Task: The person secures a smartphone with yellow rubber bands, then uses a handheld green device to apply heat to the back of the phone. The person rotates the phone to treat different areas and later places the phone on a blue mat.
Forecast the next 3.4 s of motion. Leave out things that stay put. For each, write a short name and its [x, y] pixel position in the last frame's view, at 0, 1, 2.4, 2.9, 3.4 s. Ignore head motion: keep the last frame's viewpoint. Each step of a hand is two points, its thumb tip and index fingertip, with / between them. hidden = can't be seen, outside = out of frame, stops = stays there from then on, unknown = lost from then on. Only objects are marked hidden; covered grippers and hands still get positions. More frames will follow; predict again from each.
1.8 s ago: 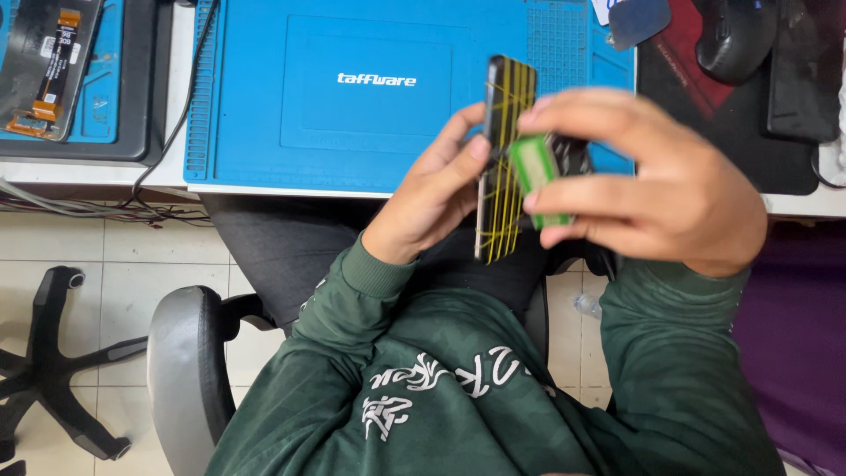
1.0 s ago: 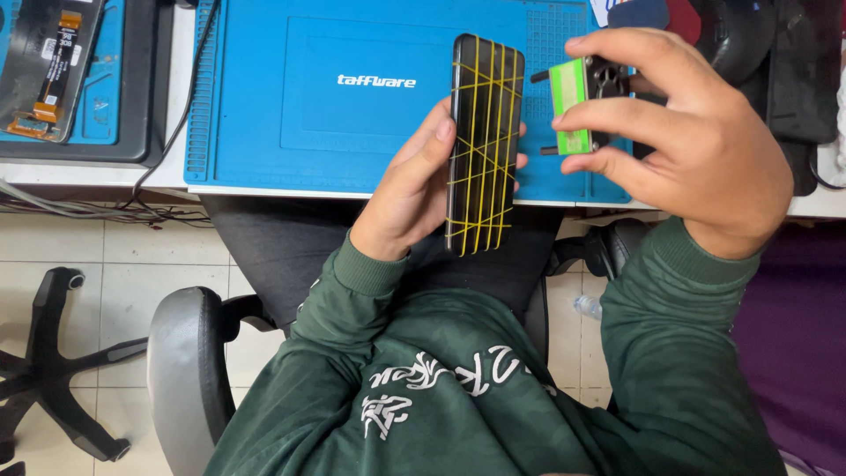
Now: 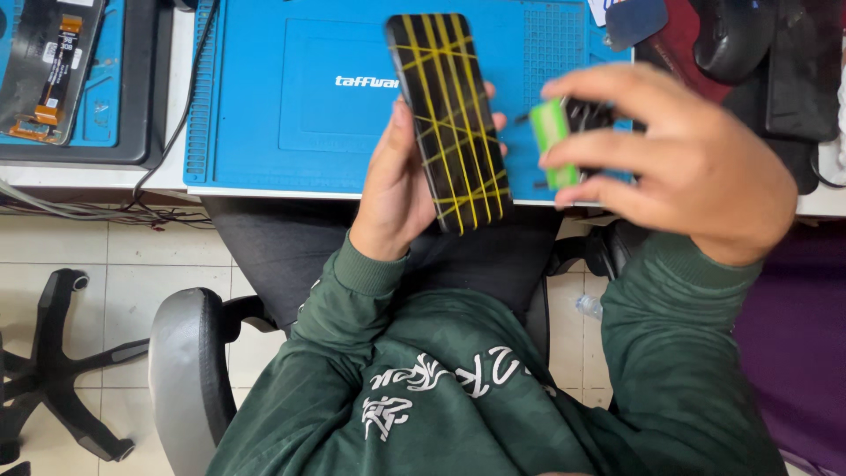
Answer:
smartphone wrapped in yellow rubber bands: [449, 122] [456, 128] [456, 119] [497, 140] [482, 129]
green and black handheld device: [568, 139] [570, 136] [533, 203] [602, 83] [558, 116]
left hand: [401, 102]/[455, 68] [412, 112]/[459, 77] [414, 109]/[458, 75] [456, 124]/[500, 95] [436, 113]/[494, 103]
right hand: [569, 201]/[560, 160] [570, 197]/[562, 156] [536, 263]/[514, 225] [549, 156]/[572, 99] [524, 186]/[537, 125]

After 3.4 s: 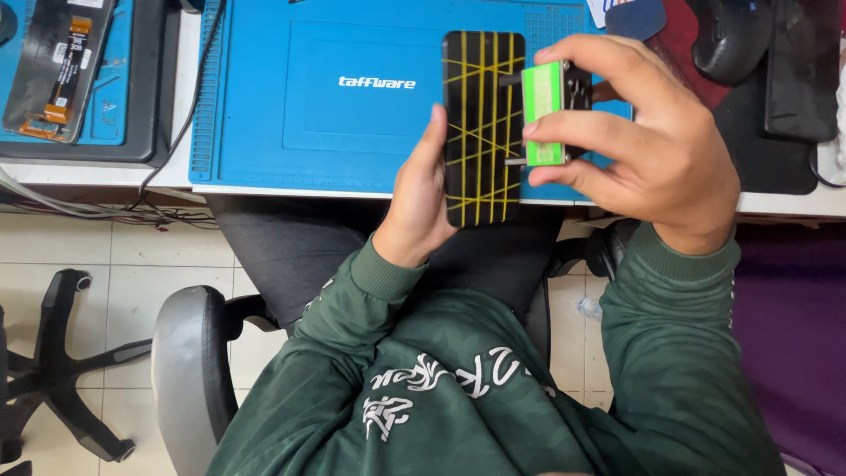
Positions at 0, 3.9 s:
left hand: [437, 112]/[494, 102] [410, 145]/[409, 98]
right hand: [523, 184]/[534, 123] [515, 155]/[531, 96]

